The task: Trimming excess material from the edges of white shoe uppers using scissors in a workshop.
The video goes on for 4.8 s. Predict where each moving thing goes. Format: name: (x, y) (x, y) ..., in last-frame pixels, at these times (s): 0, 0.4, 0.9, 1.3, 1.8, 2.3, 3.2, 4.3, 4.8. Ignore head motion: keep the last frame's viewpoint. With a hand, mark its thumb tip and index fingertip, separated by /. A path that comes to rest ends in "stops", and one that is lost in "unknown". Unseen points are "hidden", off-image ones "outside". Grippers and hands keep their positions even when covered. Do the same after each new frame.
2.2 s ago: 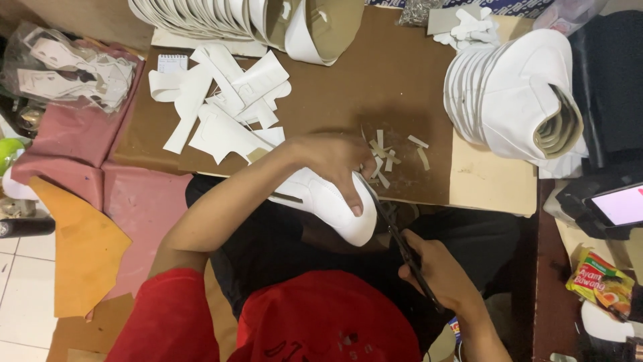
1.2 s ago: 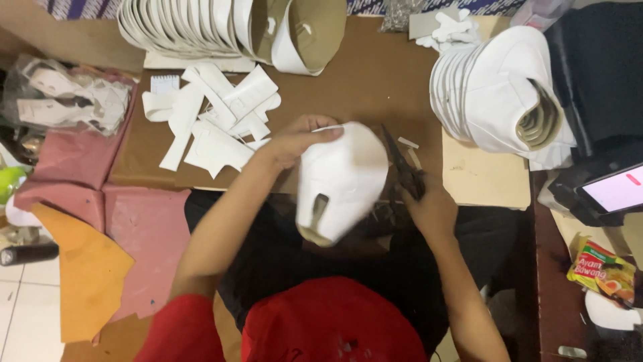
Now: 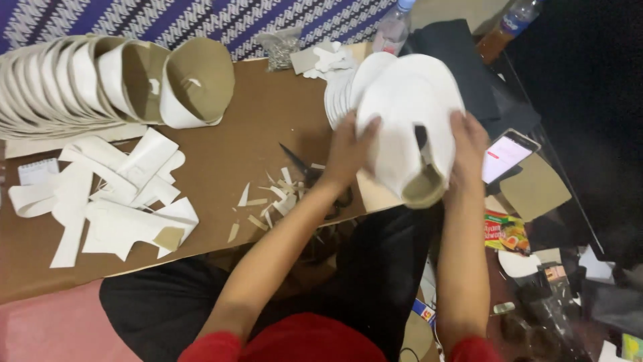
black scissors: (313, 177) (313, 177) (313, 177) (313, 177) (309, 184) (319, 179) (315, 183) (290, 283) (291, 284)
white shoe upper: (410, 126) (380, 109) (382, 104) (372, 109) (376, 113) stops
white shoe upper: (197, 83) (197, 83) (197, 83) (197, 83) (198, 77) (238, 154) (262, 182) (223, 207) (229, 209)
left hand: (381, 118)/(375, 113) (353, 89)/(339, 87) (397, 145)/(381, 105) (285, 121)/(276, 103) (162, 119)/(150, 108) (197, 211)/(186, 196) (219, 217)/(193, 212) (230, 243)/(231, 211) (238, 245)/(240, 214)
right hand: (451, 112)/(449, 111) (413, 86)/(411, 93) (434, 82)/(431, 78) (380, 135)/(403, 107) (315, 208)/(327, 189) (290, 197)/(299, 189) (293, 204)/(315, 186) (297, 319)/(292, 304) (308, 319)/(296, 314)

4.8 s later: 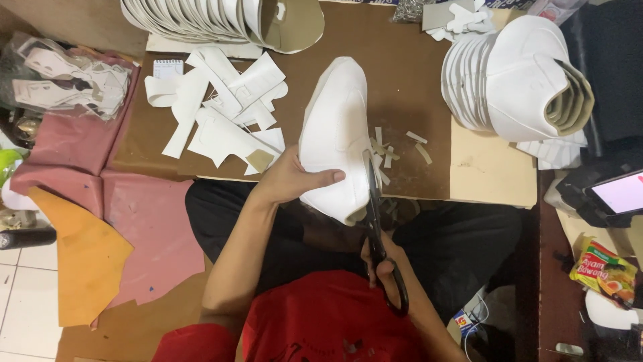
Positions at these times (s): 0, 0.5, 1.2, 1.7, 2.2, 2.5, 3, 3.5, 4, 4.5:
black scissors: (376, 231) (375, 236) (375, 237) (375, 241) (380, 244) (380, 242) (380, 240) (379, 246) (387, 247) (434, 192)
white shoe upper: (336, 141) (338, 144) (339, 150) (341, 158) (340, 162) (340, 162) (341, 162) (340, 164) (325, 154) (323, 149)
left hand: (341, 177)/(347, 148) (341, 180)/(346, 150) (341, 187)/(348, 146) (344, 187)/(357, 160) (343, 185)/(354, 164) (341, 183)/(353, 164) (343, 186)/(356, 167) (343, 189)/(358, 169) (334, 178)/(344, 155) (335, 184)/(341, 152)
right hand: (391, 268)/(366, 261) (390, 272)/(366, 271) (382, 276)/(371, 275) (389, 275)/(371, 283) (395, 277)/(373, 275) (407, 274)/(375, 280) (401, 274)/(378, 283) (410, 274)/(379, 286) (396, 267)/(380, 282) (385, 200)/(412, 203)

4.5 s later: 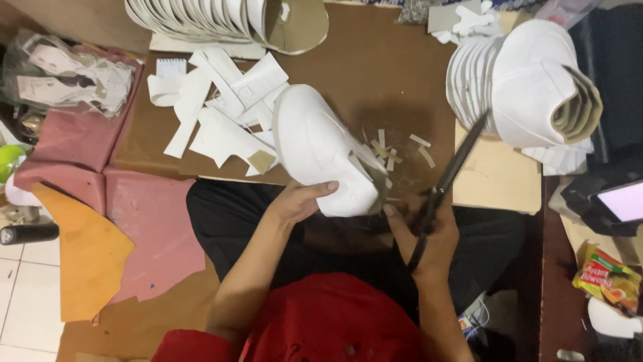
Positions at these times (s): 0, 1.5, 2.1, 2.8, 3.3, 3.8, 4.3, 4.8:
black scissors: (435, 199) (405, 179) (378, 258) (382, 257) (390, 258) (425, 208) (414, 174) (376, 229)
white shoe upper: (323, 153) (340, 192) (324, 170) (328, 171) (330, 173) (320, 155) (337, 183) (332, 188)
left hand: (335, 188)/(341, 155) (347, 193)/(351, 169) (325, 180)/(329, 152) (333, 187)/(335, 155) (334, 190)/(339, 164) (278, 171)/(322, 144) (337, 195)/(336, 161) (341, 188)/(337, 155)
right hand: (385, 205)/(413, 208) (369, 193)/(393, 190) (403, 287)/(372, 292) (426, 275)/(391, 309) (426, 276)/(395, 303) (405, 233)/(395, 225) (373, 186)/(392, 184) (381, 255)/(359, 235)

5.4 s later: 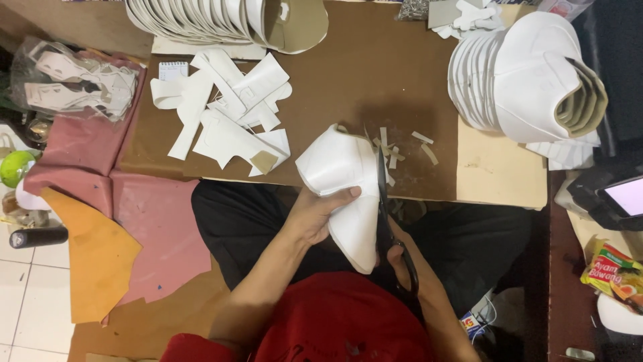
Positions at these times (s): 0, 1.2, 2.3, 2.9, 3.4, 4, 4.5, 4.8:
black scissors: (385, 221) (387, 219) (415, 149) (423, 139) stops
white shoe upper: (344, 193) (348, 197) (349, 183) (356, 187) (394, 180) (555, 84) (551, 76) (543, 61)
stack of white shoe uppers: (513, 80) (513, 80) (513, 80) (513, 80) (513, 80) (513, 80) (513, 80) (512, 66)
left hand: (360, 193)/(350, 165) (361, 193)/(362, 171) (333, 171)/(341, 155) (335, 186)/(341, 154) (352, 165)/(379, 137) (547, 49)/(517, 51) (532, 33)/(508, 26) (493, 74)/(489, 60)
right hand: (395, 244)/(365, 205) (382, 248)/(367, 234) (411, 165)/(432, 155) (414, 164)/(386, 164) (519, 218)/(445, 179) (620, 90)/(612, 89) (582, 97)/(623, 69) (520, 85)/(576, 42)

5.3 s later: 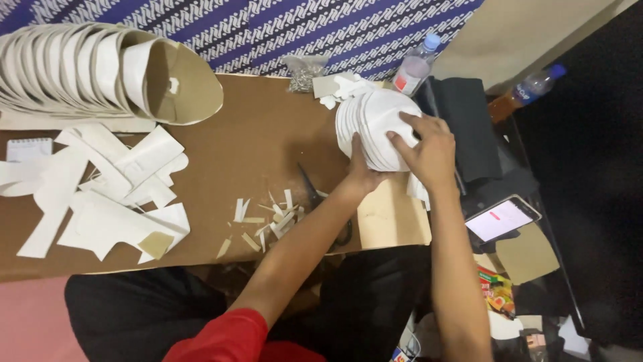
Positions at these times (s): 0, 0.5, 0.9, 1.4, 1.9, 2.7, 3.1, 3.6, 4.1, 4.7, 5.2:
black scissors: (318, 199) (318, 199) (318, 199) (318, 199) (318, 199) (318, 199) (318, 199) (318, 199) (307, 207) (316, 205) (318, 210)
white shoe upper: (394, 129) (393, 130) (396, 143) (427, 151) (456, 118) hidden hidden hidden hidden hidden hidden
white shoe upper: (173, 83) (173, 83) (173, 83) (173, 83) (173, 83) (173, 83) (173, 83) (173, 83) (165, 79) (186, 96) (222, 199)
stack of white shoe uppers: (380, 129) (380, 131) (384, 142) (401, 161) (432, 166) (377, 171) (375, 156) (387, 148) (381, 160) stops
left hand: (359, 122)/(371, 139) (351, 133)/(343, 150) (353, 123)/(346, 142) (357, 145)/(370, 161) (380, 185)/(423, 190) (364, 162)/(356, 168) (362, 158)/(332, 144) (381, 155)/(351, 136) (167, 112)/(149, 90) (110, 48)/(104, 38) (119, 182)/(116, 172)
right hand: (391, 133)/(401, 114) (388, 151)/(422, 119) (387, 179)/(446, 153) (421, 149)/(470, 142) (429, 128)/(495, 95) (433, 133)/(442, 133) (415, 166)/(418, 148) (415, 160)/(434, 150) (311, 227)/(320, 210) (323, 217)/(331, 211) (291, 221)/(304, 206)

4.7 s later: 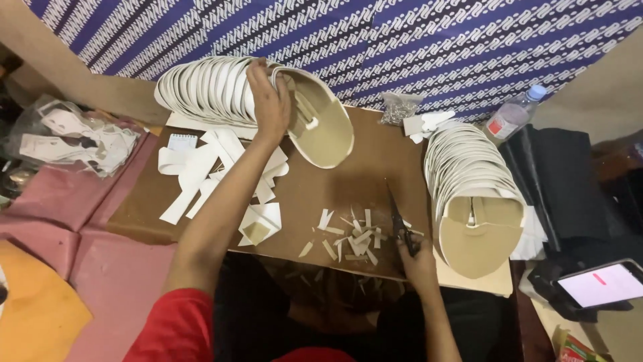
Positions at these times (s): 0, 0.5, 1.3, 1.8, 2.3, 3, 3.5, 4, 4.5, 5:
black scissors: (401, 227) (424, 222) (432, 235) (425, 236) (412, 251) (365, 302) (365, 306) (369, 316) stops
white shoe upper: (311, 116) (333, 203) (335, 243) (335, 242) (322, 206) (329, 216) (331, 220) (336, 222) (337, 227) (344, 229)
left hand: (275, 75)/(272, 68) (279, 171)/(277, 163) (310, 226)/(306, 213) (303, 225)/(279, 204) (327, 250)/(327, 211) (334, 250)/(335, 219) (337, 256)/(338, 224) (340, 256)/(342, 225) (344, 260)/(344, 223) (346, 262)/(349, 220)
right hand: (401, 242)/(409, 238) (387, 233)/(398, 223) (413, 234)/(412, 224) (380, 253)/(390, 247) (387, 267)/(402, 258) (364, 340)/(353, 326) (357, 335)/(347, 322) (382, 354)/(357, 349) (385, 358)/(356, 347) (384, 360)/(355, 354)

